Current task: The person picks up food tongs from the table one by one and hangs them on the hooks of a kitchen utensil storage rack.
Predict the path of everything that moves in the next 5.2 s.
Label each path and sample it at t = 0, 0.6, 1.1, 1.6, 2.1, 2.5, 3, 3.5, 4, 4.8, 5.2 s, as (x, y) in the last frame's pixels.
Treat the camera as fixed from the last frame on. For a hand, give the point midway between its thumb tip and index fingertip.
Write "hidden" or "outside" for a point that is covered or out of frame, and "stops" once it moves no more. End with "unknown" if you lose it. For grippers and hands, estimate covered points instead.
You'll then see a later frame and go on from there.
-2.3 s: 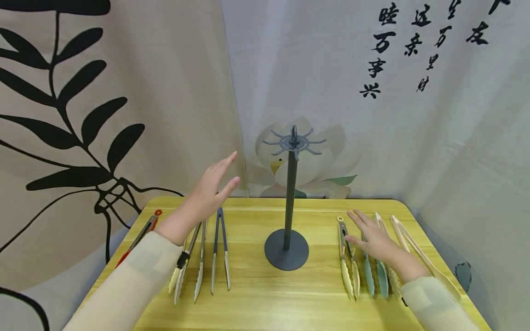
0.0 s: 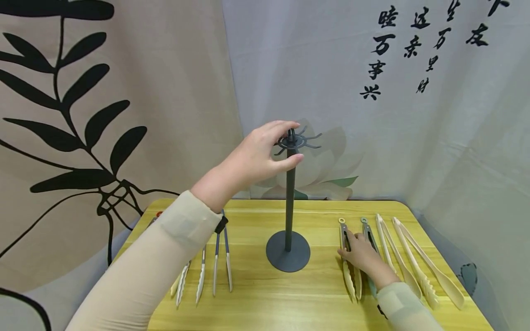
cream and steel tongs with hanging ring: (349, 260) (348, 259) (347, 257) (343, 249) (338, 240) (337, 234) (335, 227) (333, 220) (330, 212) (328, 200) (328, 192)
right hand: (337, 239) (339, 245) (338, 244) (335, 236) (329, 229) (329, 224) (327, 219) (326, 214) (325, 210) (324, 201) (323, 195)

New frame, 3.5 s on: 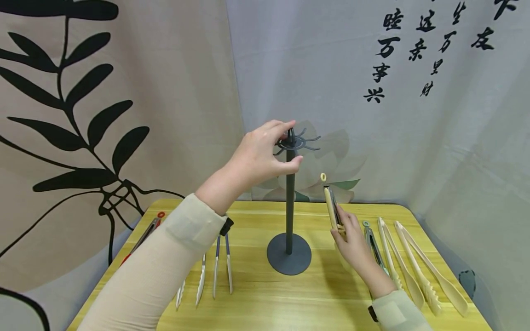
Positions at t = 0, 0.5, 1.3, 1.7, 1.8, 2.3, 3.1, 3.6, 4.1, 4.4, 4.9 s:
cream and steel tongs with hanging ring: (335, 222) (333, 215) (332, 203) (332, 194) (330, 193) (328, 188) (324, 185) (322, 185) (320, 185) stops
right hand: (329, 216) (328, 212) (327, 204) (326, 197) (325, 197) (324, 192) (320, 187) (318, 189) (316, 189) stops

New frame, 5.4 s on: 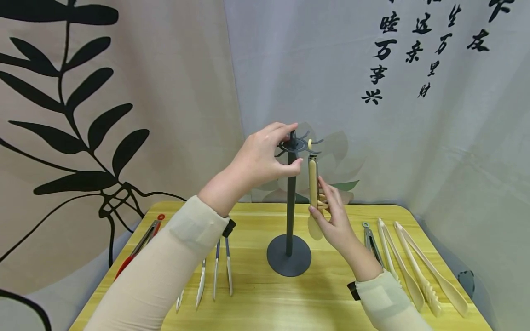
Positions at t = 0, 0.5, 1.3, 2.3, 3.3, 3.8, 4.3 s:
cream and steel tongs with hanging ring: (314, 188) (314, 188) (302, 188) stops
left hand: (294, 143) (296, 143) (295, 143) (290, 141) (295, 141) (289, 138) (284, 137)
right hand: (310, 192) (309, 195) (310, 199) (326, 211) (363, 227) (365, 236) (366, 241)

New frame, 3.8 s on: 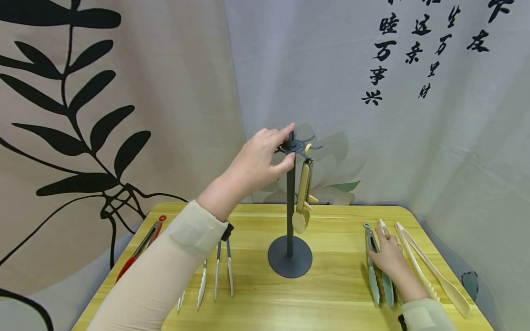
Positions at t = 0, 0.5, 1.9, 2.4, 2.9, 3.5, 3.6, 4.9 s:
sage green and steel tongs: (373, 262) (372, 262) hidden hidden hidden (365, 253) (364, 250) (351, 228)

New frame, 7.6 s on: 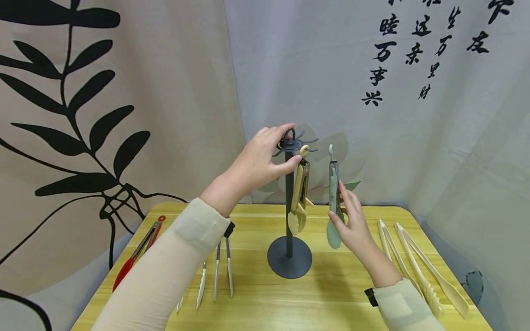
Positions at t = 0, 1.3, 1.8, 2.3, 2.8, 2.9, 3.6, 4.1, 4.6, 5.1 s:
sage green and steel tongs: (334, 196) (327, 188) (325, 186) (322, 187) (322, 188) (322, 188) (319, 188) (313, 189) stops
right hand: (329, 197) (322, 190) (321, 189) (318, 189) (317, 189) (317, 189) (313, 190) (310, 192) stops

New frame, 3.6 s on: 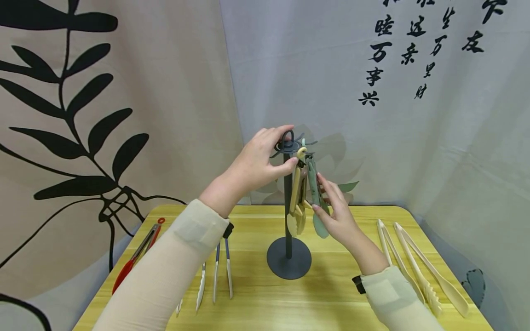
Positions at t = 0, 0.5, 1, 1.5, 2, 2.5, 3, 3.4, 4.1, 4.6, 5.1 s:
sage green and steel tongs: (315, 188) (310, 189) (309, 190) (307, 191) (303, 191) stops
left hand: (290, 143) (288, 142) (288, 142) (287, 142) (285, 142) (283, 143) (279, 146) (280, 145) (281, 142) (278, 142) (277, 143)
right hand: (311, 190) (307, 193) (306, 193) (304, 194) (307, 198) (319, 203) (334, 212) (351, 220) (370, 232) (379, 237) (383, 242)

